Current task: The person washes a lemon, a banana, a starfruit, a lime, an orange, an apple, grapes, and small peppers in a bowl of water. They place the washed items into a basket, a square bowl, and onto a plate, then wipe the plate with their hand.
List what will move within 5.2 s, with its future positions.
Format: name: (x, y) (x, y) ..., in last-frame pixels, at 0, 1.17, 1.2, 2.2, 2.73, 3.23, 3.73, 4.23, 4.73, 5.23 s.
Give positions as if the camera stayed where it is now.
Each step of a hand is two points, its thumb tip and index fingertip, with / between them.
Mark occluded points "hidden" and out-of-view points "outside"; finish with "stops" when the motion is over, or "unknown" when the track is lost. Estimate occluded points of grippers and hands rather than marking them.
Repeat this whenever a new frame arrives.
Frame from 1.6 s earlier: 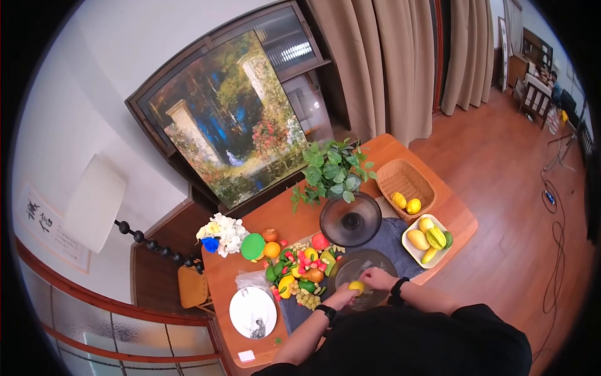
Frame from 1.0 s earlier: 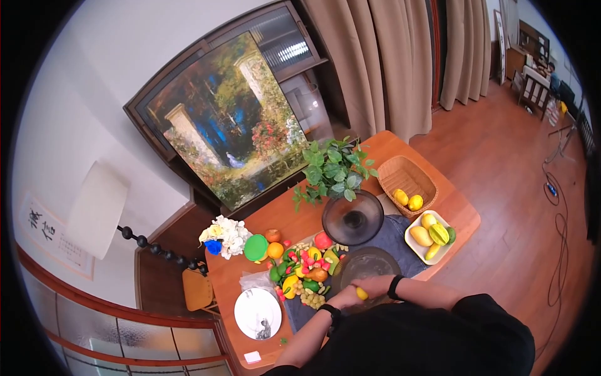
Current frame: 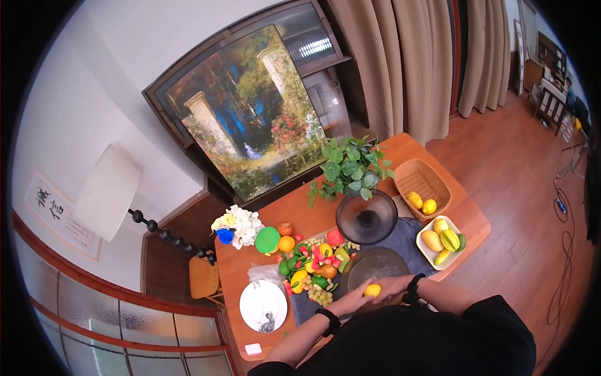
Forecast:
yellow lemon: (373, 290) (362, 287) (362, 287) (368, 280) (367, 279) (363, 283) (368, 282) (364, 289) (368, 285) (374, 277)
left hand: (372, 294)/(372, 280) (364, 287)/(362, 279) (364, 287)/(362, 280) (366, 271)/(361, 276) (361, 270)/(364, 282) (357, 271)/(359, 283) (363, 271)/(362, 275) (362, 278)/(365, 285) (369, 276)/(371, 283) (371, 275)/(371, 273)
right hand: (374, 303)/(371, 299) (386, 268)/(386, 264) (386, 267)/(387, 263) (365, 272)/(362, 286) (367, 267)/(368, 270) (362, 276)/(366, 276) (363, 274)/(362, 287) (378, 266)/(384, 268) (366, 273)/(368, 275) (371, 271)/(368, 282)

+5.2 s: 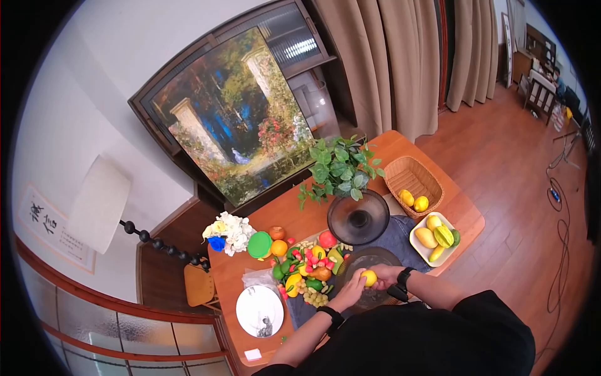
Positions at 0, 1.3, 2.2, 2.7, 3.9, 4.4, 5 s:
yellow lemon: (368, 278) (359, 283) (414, 188) (408, 168) stops
dark green lime: (315, 284) (315, 284) (315, 284) (315, 284) (322, 284) (352, 284) (359, 289)
left hand: (365, 276)/(365, 274) (352, 275)/(361, 287) (337, 295)/(340, 295) (311, 297)/(306, 295) (328, 287)/(316, 282) (345, 277)/(358, 282) (354, 279)/(361, 284)
right hand: (365, 272)/(362, 282) (360, 285)/(358, 273) (415, 201)/(420, 186) (398, 250)/(395, 238) (386, 278)/(385, 276) (363, 278)/(360, 284) (361, 278)/(360, 282)

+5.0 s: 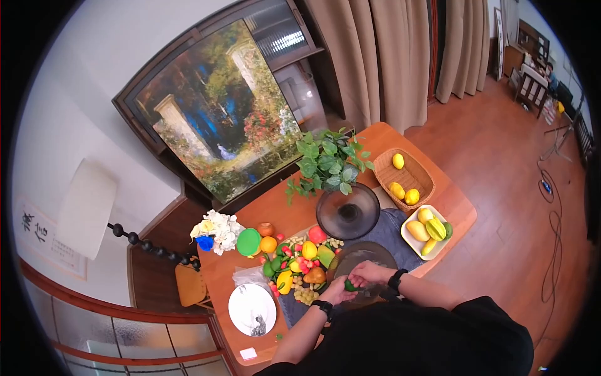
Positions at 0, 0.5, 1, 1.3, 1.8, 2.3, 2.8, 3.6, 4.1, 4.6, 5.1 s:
dark green lime: (351, 285) (354, 280) (355, 284) (355, 285) (352, 289) (355, 287) (351, 292) (355, 285) (352, 283) (360, 278) (357, 274)
left hand: (345, 275)/(353, 280) (351, 271)/(357, 279) (352, 287)/(349, 278) (354, 289)/(353, 279) (360, 293)/(351, 297) (352, 290)/(349, 285) (352, 302)/(344, 303) (359, 295)/(349, 286) (359, 290)/(348, 282) (369, 284)/(361, 276) (353, 274)/(351, 268)
right hand: (353, 274)/(352, 278) (354, 289)/(351, 272) (357, 293)/(360, 287) (358, 295)/(360, 291) (356, 288)/(345, 281) (358, 298)/(362, 293) (358, 291)/(356, 286) (359, 291)/(362, 287) (354, 273)/(351, 278) (356, 266)/(360, 281) (355, 263)/(355, 275)

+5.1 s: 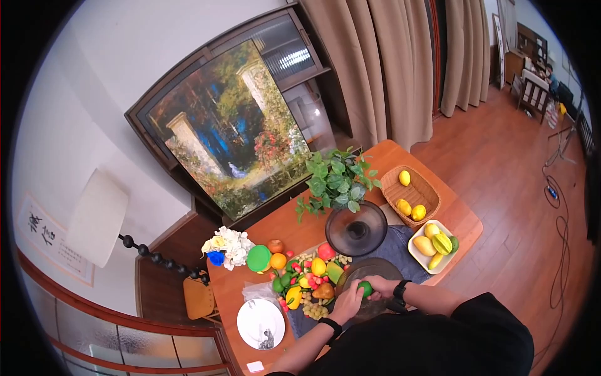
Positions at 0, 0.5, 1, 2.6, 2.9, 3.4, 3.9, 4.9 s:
dark green lime: (364, 289) (356, 289) (358, 301) (361, 295) (356, 295) (363, 302) (357, 297) (356, 298)
left hand: (361, 289)/(359, 283) (342, 282)/(353, 289) (361, 298)/(358, 297) (356, 287)/(349, 289) (352, 286)/(354, 295) (360, 294)/(354, 295) (352, 290)/(359, 300) (353, 288)/(360, 300)
right hand: (363, 278)/(363, 290) (358, 279)/(360, 288) (372, 275)/(375, 275) (356, 285)/(354, 298) (357, 286)/(359, 292) (357, 292)/(361, 304) (358, 285)/(362, 288) (354, 291)/(356, 289)

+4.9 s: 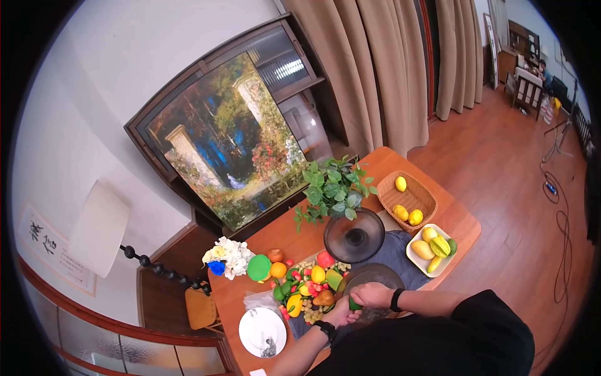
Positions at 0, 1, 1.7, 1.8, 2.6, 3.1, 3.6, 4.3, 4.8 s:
dark green lime: (355, 303) (357, 305) (367, 302) (366, 301) (414, 209) (410, 208) (402, 197) stops
left hand: (353, 294)/(359, 305) (361, 308)/(359, 302) (364, 301)/(360, 303) (362, 301)/(362, 303) (352, 311)/(352, 305) (349, 312)/(349, 306) (324, 310)/(320, 304) (332, 293)/(331, 284) (337, 281)/(339, 272)
right hand: (353, 297)/(355, 295) (366, 287)/(367, 292) (363, 290)/(373, 306) (361, 290)/(373, 303) (415, 211)/(418, 204) (415, 215)/(415, 203) (410, 238)/(406, 231) (388, 291)/(384, 287) (395, 297)/(391, 292)

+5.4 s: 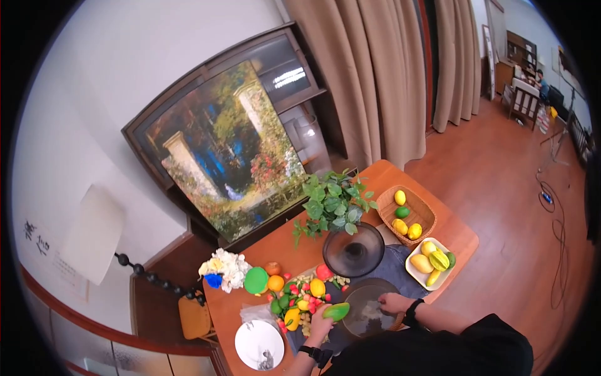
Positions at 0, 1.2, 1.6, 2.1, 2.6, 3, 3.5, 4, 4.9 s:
green-yellow oblong papaya: (336, 311) (358, 315) (359, 316) (355, 321) (364, 320) (358, 322) (358, 320) (362, 316) (364, 316)
left hand: (331, 317)/(331, 305) (349, 308)/(357, 316) (354, 309)/(349, 313) (347, 312)/(352, 323) (351, 310)/(348, 314) (351, 315)/(350, 319) (350, 311)/(348, 317) (358, 311)/(355, 313) (363, 321)/(355, 310)
right hand: (382, 306)/(379, 302) (361, 319)/(355, 305) (361, 328)/(358, 318) (365, 325)/(357, 312) (360, 329)/(361, 329) (362, 332)/(362, 324) (360, 330)/(358, 316) (359, 328)/(356, 318) (371, 322)/(366, 315)

